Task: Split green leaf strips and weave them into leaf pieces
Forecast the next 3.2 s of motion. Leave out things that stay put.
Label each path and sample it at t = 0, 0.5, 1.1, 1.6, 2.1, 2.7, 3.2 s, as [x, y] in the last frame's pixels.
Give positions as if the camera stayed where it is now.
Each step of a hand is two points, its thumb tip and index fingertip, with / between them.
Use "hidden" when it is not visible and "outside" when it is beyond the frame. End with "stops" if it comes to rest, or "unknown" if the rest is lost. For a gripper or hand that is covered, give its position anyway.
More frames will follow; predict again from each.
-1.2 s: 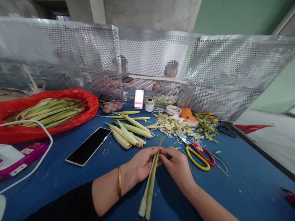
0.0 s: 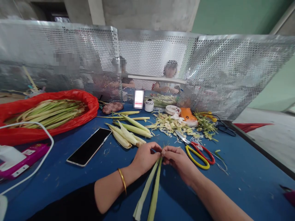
left hand: [162, 154]/[163, 153] [160, 153]/[160, 156] [162, 151]/[159, 154] [159, 157]/[159, 158] [162, 158]/[160, 162] [163, 161]/[162, 165] [162, 160]/[159, 164]
right hand: [162, 153]/[164, 157] [162, 153]/[160, 154] [161, 156]/[158, 154] [165, 159]/[164, 157] [164, 156]/[165, 161] [164, 153]/[164, 157] [161, 151]/[161, 156]

